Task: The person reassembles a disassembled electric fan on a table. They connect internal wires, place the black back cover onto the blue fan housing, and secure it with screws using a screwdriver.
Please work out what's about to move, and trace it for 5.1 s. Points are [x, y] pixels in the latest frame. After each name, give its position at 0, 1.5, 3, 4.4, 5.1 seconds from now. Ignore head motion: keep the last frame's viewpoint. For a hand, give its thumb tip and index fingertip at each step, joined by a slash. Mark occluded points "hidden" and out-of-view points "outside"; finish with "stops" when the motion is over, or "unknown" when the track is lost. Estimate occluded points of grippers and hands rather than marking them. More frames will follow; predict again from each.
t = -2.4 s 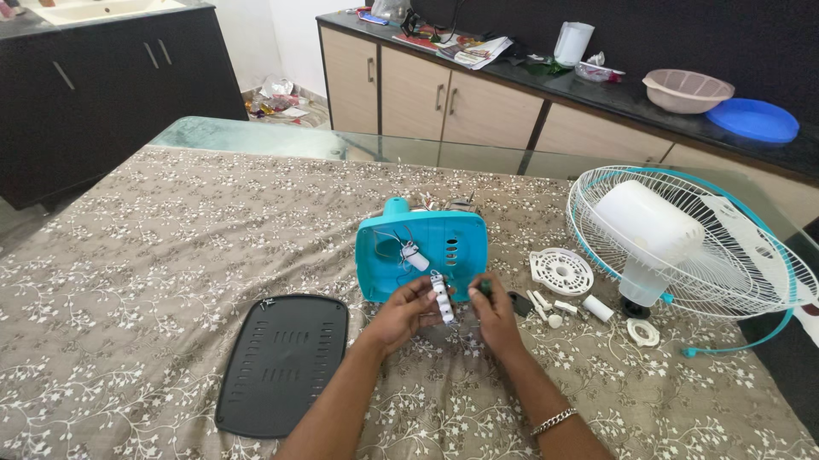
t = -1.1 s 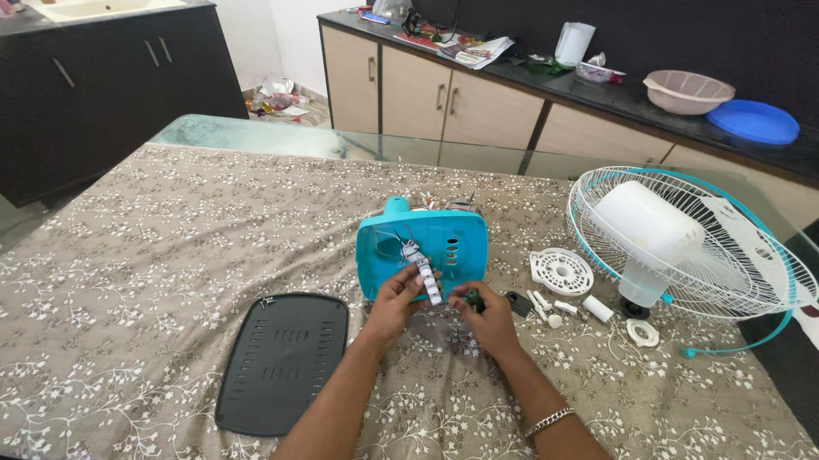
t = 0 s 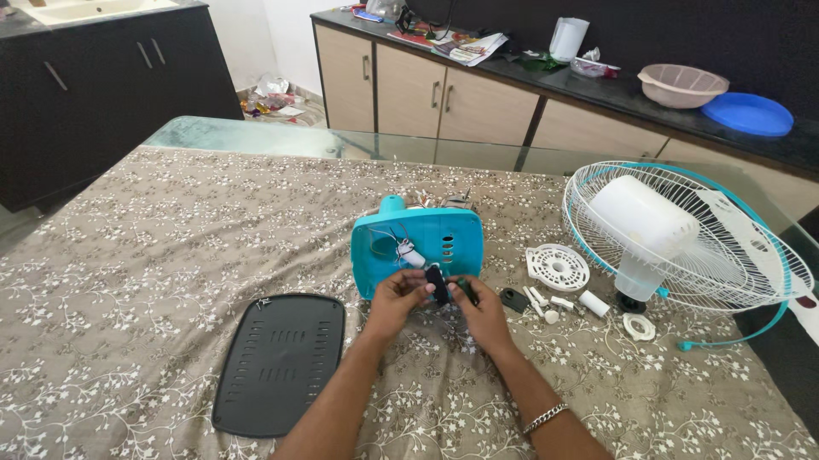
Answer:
black switch block with white buttons: [438, 285] [457, 263] [448, 261] stops
green-handled screwdriver: [468, 291] [477, 275] [496, 266] [493, 309] hidden
left hand: [429, 288]/[426, 275] [351, 260]/[346, 247] [367, 268]/[348, 254] [459, 255]/[446, 239] [461, 278]/[438, 243]
right hand: [452, 288]/[451, 283] [457, 274]/[467, 265] [488, 256]/[487, 249] [452, 331]/[454, 326] [450, 333]/[452, 316]

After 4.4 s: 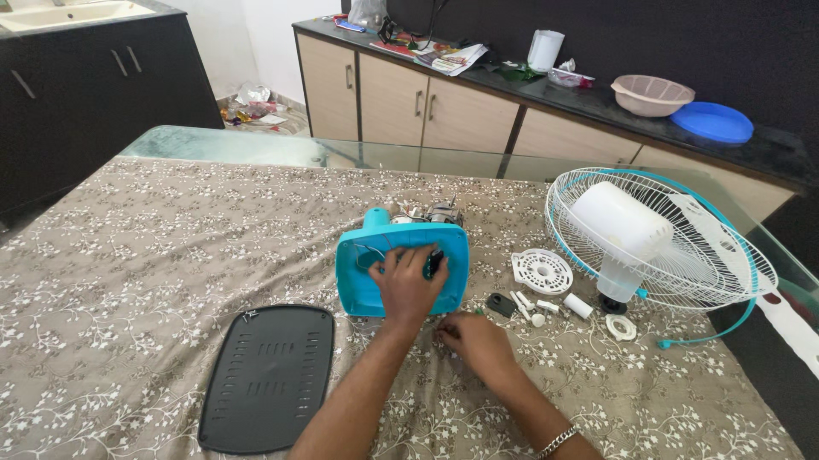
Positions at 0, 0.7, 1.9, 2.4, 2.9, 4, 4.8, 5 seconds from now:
left hand: [444, 260]/[432, 246] [447, 283]/[424, 249] [440, 276]/[429, 251] stops
right hand: [440, 337]/[442, 331] [438, 338]/[439, 322] [437, 323]/[437, 309] [443, 298]/[439, 292] [445, 258]/[440, 252] [439, 251]/[440, 245] [442, 261]/[446, 254] [441, 272]/[448, 268]

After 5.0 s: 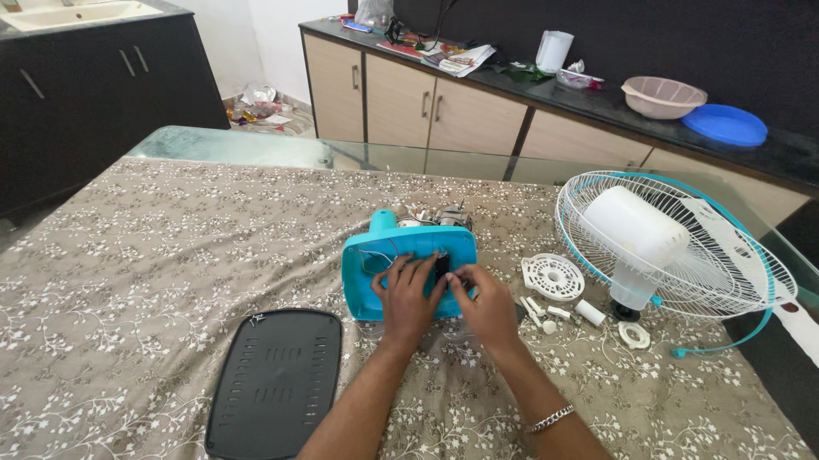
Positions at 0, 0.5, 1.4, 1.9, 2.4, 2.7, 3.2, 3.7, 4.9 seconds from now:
right hand: [450, 278]/[456, 274] [453, 349]/[451, 340] [466, 278]/[461, 273] [451, 258]/[448, 256] [450, 260]/[448, 257] [449, 258]/[450, 254] [449, 260]/[452, 254] [445, 262]/[454, 259] [445, 266]/[458, 253]

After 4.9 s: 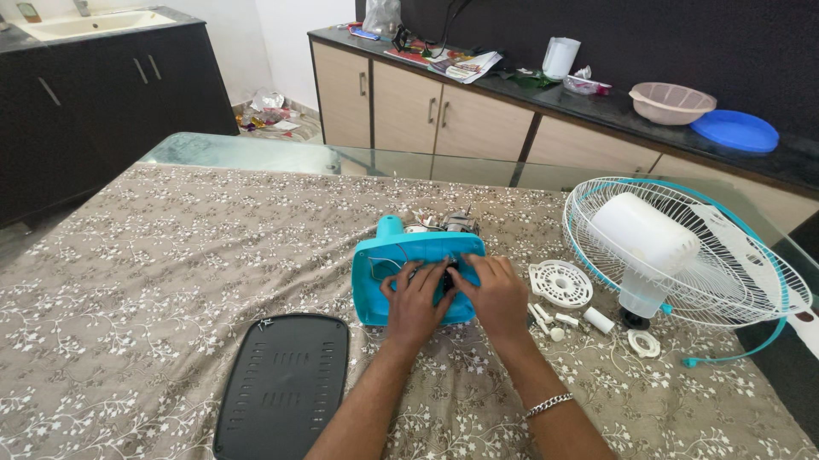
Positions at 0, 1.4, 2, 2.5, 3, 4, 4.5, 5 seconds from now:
green-handled screwdriver: hidden hidden hidden [506, 344] [506, 339] [477, 286] [477, 287] [474, 281]
right hand: [454, 272]/[468, 259] [452, 266]/[467, 263] [454, 265]/[463, 260] [479, 271]/[492, 278] [496, 338]/[496, 324] [473, 294]/[481, 282] [470, 295]/[480, 284] [471, 289]/[472, 273]

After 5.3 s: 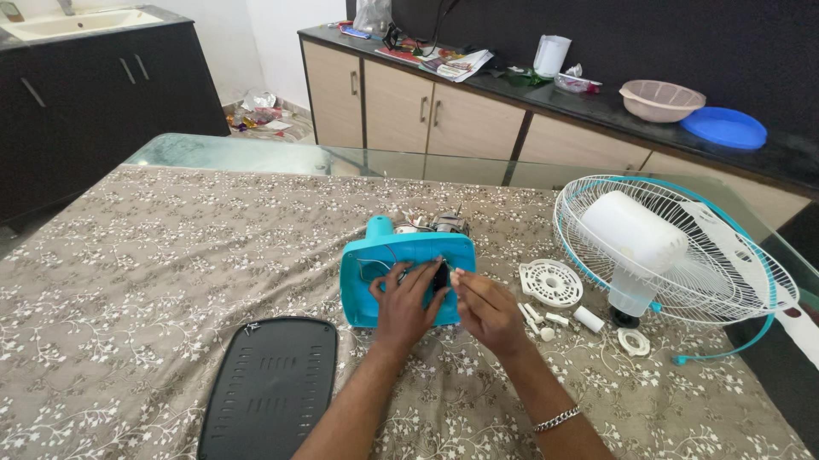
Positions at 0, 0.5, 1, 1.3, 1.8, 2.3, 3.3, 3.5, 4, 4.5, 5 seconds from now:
left hand: [445, 291]/[438, 260] [443, 292]/[438, 261] [447, 291]/[439, 261] [446, 292]/[439, 261] [447, 292]/[438, 261] [447, 291]/[438, 261] [355, 256]/[354, 257] [354, 255]/[352, 257] [354, 257]/[353, 257] [361, 260]/[358, 263] [364, 261]/[360, 259]
right hand: [459, 295]/[455, 280] [454, 295]/[447, 287] [460, 292]/[456, 279] [453, 290]/[452, 282] [459, 289]/[456, 277] [460, 291]/[451, 281] [459, 293]/[455, 282] [448, 295]/[450, 284] [463, 281]/[474, 270] [471, 279]/[477, 279] [466, 266]/[474, 278]

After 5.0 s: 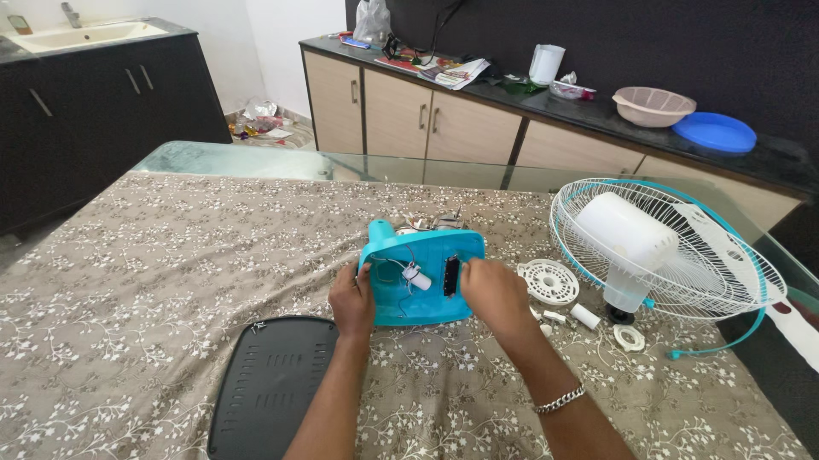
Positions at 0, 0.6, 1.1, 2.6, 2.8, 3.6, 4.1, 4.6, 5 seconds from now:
green-handled screwdriver: [463, 266] [457, 270] [487, 299] [482, 315] [483, 315] hidden hidden hidden hidden
left hand: [366, 263]/[362, 262] [361, 262]/[358, 261] [347, 261]/[330, 251] [399, 318]/[393, 315] [385, 312]/[391, 308] [417, 321]/[419, 312] [443, 314]/[440, 303] [446, 315]/[442, 299] [443, 308]/[428, 277]
right hand: [466, 267]/[474, 279] [462, 269]/[452, 280] [486, 295]/[480, 279] [470, 311]/[477, 307] [471, 311]/[478, 304] [463, 306]/[471, 303] [450, 315]/[444, 312] [457, 310]/[456, 312] [457, 312]/[461, 310]

